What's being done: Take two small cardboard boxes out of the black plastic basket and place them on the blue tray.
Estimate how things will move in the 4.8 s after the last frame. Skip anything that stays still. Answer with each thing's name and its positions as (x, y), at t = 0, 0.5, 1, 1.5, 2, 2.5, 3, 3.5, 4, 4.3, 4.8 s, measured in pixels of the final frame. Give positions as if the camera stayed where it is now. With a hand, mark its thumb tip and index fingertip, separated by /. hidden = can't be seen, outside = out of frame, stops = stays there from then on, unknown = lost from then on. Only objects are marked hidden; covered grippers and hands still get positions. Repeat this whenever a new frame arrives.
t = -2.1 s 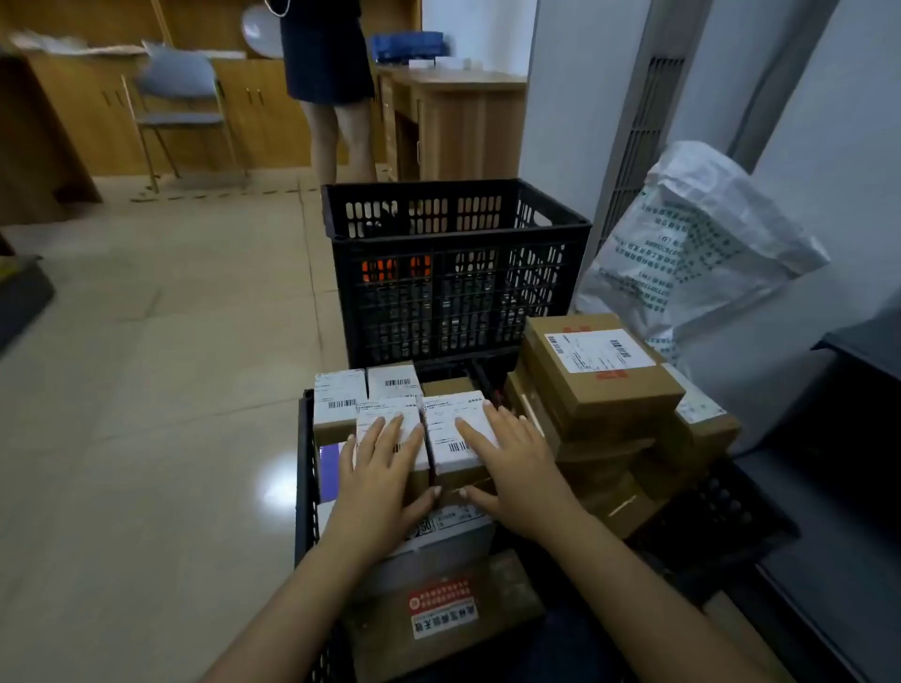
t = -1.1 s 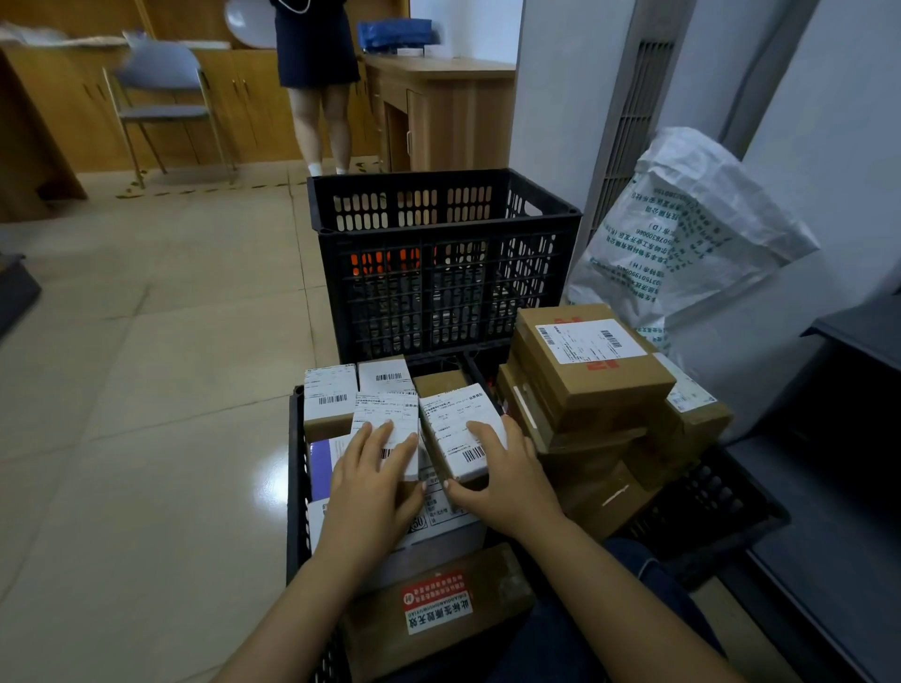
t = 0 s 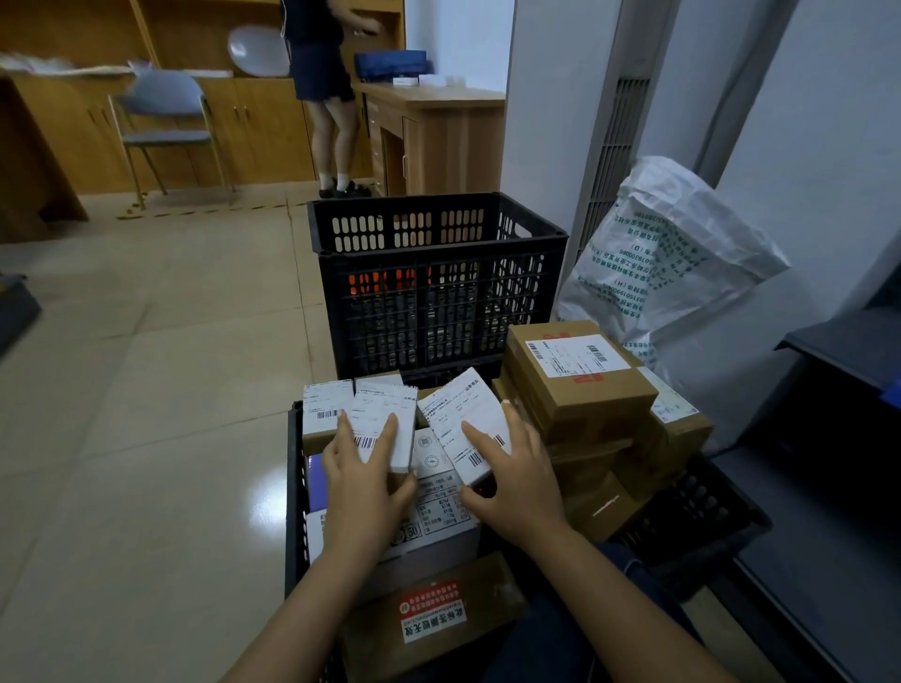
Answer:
small cardboard box with white label: (380, 431) (550, 338) outside outside outside outside outside outside outside outside outside
small cardboard box with white label: (466, 425) (721, 338) outside outside outside outside outside outside outside outside outside
left hand: (417, 467)/(389, 411) (578, 402)/(546, 323) outside outside outside outside outside outside outside outside outside
right hand: (458, 481)/(466, 416) (651, 415)/(681, 336) outside outside outside outside outside outside outside outside outside

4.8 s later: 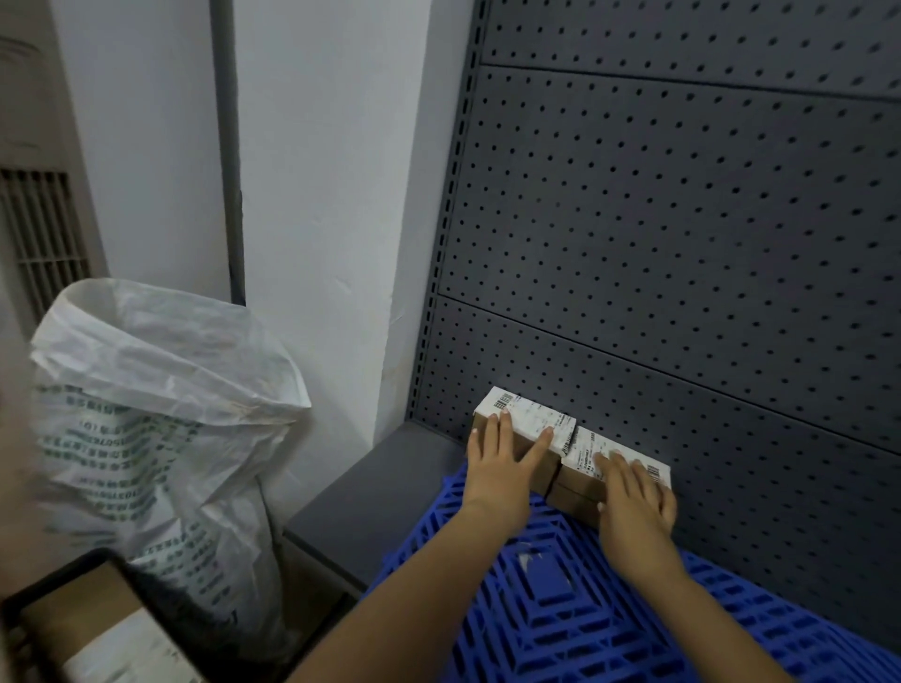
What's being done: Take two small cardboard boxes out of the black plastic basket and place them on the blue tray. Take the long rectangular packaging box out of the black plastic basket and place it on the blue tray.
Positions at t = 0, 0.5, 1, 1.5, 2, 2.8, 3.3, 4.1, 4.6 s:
small cardboard box with white label: (524, 435) (534, 440) (534, 439) (539, 448) stops
small cardboard box with white label: (611, 476) (622, 483) (630, 485) (638, 493) (650, 506) stops
left hand: (515, 495)/(546, 423) (527, 495)/(560, 426) (521, 494)/(559, 424) (525, 514)/(552, 444) outside/(355, 645) unknown
right hand: (613, 496)/(604, 448) (625, 498)/(618, 450) (638, 501)/(624, 454) (614, 520)/(614, 464) outside/(510, 610) unknown

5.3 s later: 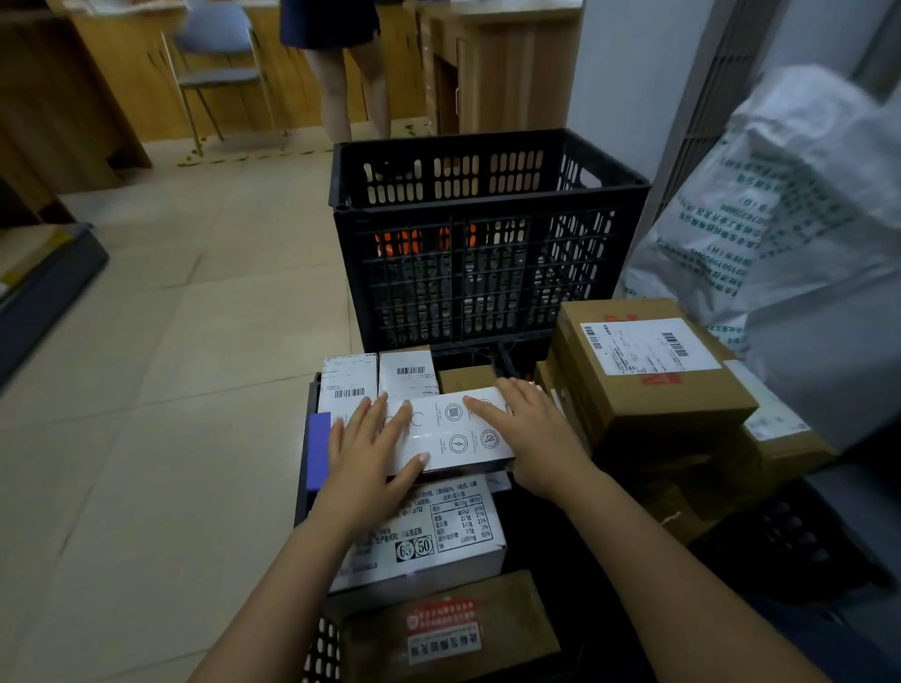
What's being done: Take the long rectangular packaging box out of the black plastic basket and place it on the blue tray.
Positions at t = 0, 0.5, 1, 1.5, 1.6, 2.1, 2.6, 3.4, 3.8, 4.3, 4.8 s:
long white and purple packaging box: (415, 437) (478, 391) (897, 414) hidden hidden hidden hidden hidden hidden hidden hidden
left hand: (425, 454)/(406, 396) (496, 460)/(453, 340) outside/(888, 314) unknown
right hand: (489, 457)/(467, 384) (604, 424)/(568, 333) outside unknown

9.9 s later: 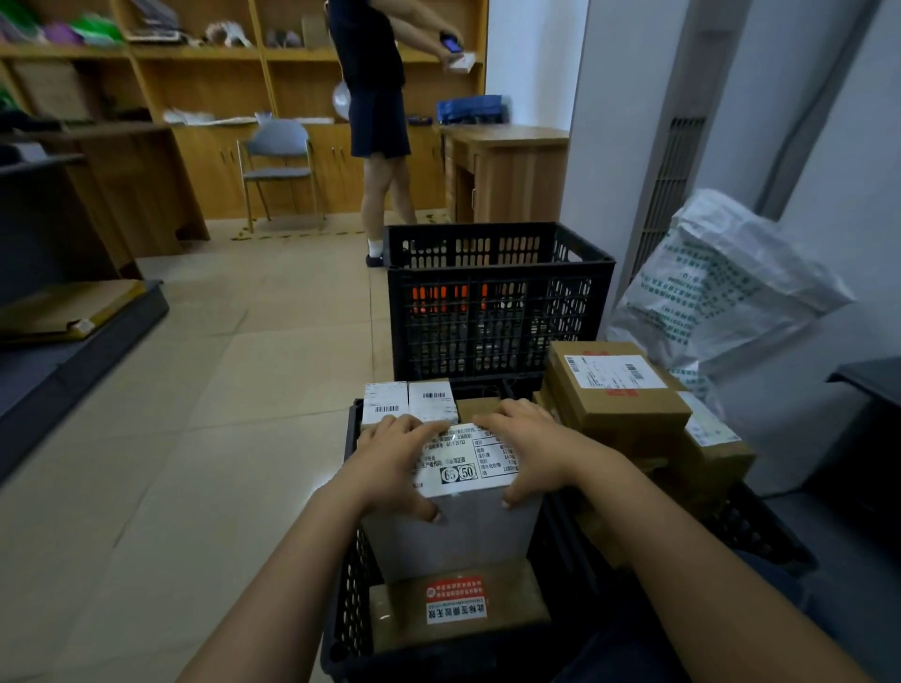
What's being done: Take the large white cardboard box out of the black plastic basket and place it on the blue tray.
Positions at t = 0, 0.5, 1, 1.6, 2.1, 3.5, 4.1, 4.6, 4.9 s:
large white cardboard box: (450, 493) (462, 503) (496, 426) (558, 311) (869, 293) outside outside outside outside
left hand: (442, 512)/(447, 413) (458, 499)/(470, 382) (491, 471)/(501, 347) (525, 416)/(547, 305) (762, 421)/(822, 304) outside outside outside outside
right hand: (498, 499)/(471, 406) (523, 489)/(498, 370) (533, 473)/(525, 353) (573, 414)/(598, 313) (818, 434)/(894, 320) outside outside outside outside

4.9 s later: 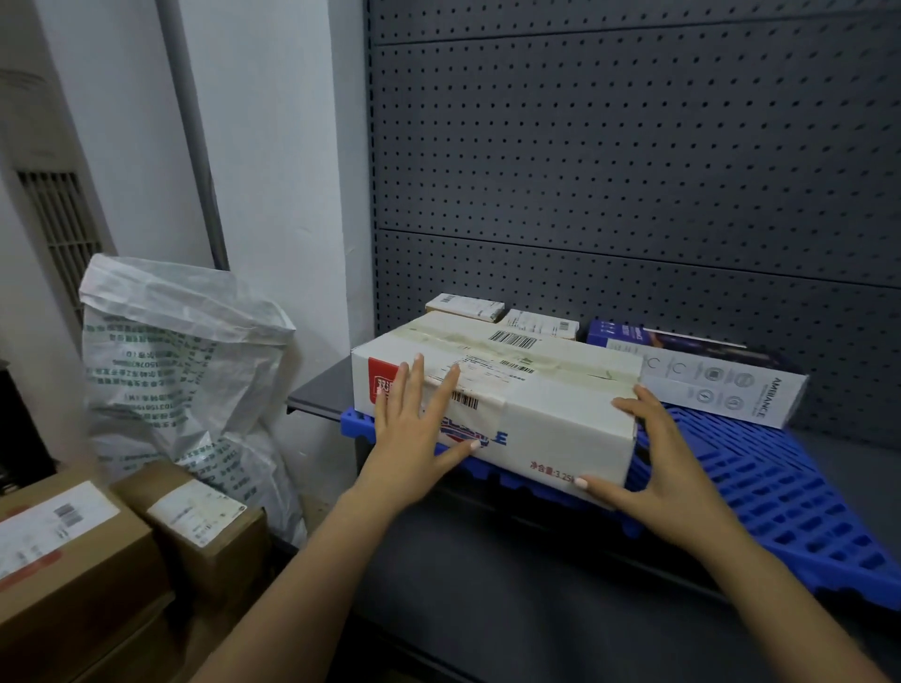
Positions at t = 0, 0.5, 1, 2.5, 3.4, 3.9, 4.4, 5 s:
left hand: (478, 439)/(454, 362) (474, 438)/(449, 368) (475, 445)/(448, 367) (470, 442)/(446, 368) (470, 443)/(446, 368) (441, 431)/(407, 359) stops

